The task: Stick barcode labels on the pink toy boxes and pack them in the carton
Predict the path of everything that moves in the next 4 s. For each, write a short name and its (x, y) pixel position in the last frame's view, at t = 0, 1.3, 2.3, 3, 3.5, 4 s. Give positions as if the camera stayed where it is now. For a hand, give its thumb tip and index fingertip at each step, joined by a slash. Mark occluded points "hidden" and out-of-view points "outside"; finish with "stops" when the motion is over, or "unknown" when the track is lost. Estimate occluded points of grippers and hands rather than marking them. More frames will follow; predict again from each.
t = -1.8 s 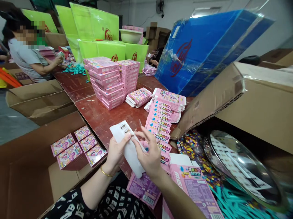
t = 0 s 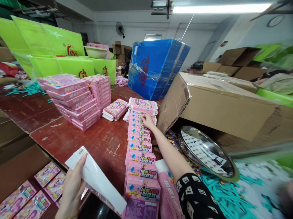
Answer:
nearly empty white label sheet: (96, 179) (77, 172) (83, 171) (96, 169) (100, 168) (101, 168)
left hand: (87, 155)/(86, 149) (66, 157)/(72, 153) (74, 153)/(78, 151) unknown
right hand: (142, 118)/(141, 119) (78, 153)/(75, 152) (68, 147)/(78, 123) (134, 108)/(134, 101) (137, 112)/(137, 110) (139, 110)/(139, 109)

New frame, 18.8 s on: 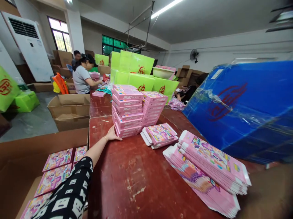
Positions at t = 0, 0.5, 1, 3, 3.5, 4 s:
batch of pink toy boxes: (128, 113) (128, 113) (128, 113) (134, 188) (144, 214) outside

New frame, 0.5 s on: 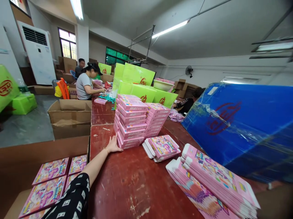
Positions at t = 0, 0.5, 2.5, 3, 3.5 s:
batch of pink toy boxes: (131, 123) (131, 123) (139, 208) outside outside
left hand: (123, 150)/(117, 132) (117, 158)/(113, 136) (100, 157)/(112, 160) unknown

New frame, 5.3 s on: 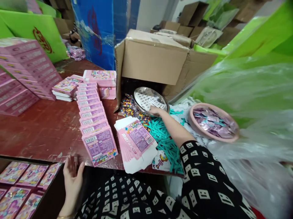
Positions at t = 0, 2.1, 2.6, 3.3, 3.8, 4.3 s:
full sheet of barcode labels: (149, 102) (86, 136) (87, 132) (99, 125) (103, 131) (92, 142)
left hand: (84, 162)/(68, 155) (68, 145)/(72, 135) (67, 143)/(60, 135) (58, 141)/(54, 139) (70, 144)/(72, 143) (18, 170)/(67, 141)
right hand: (144, 106)/(146, 107) (116, 138)/(124, 127) (114, 136)/(117, 133) (123, 129)/(123, 122) (126, 123)/(125, 124) (116, 129)/(117, 130)

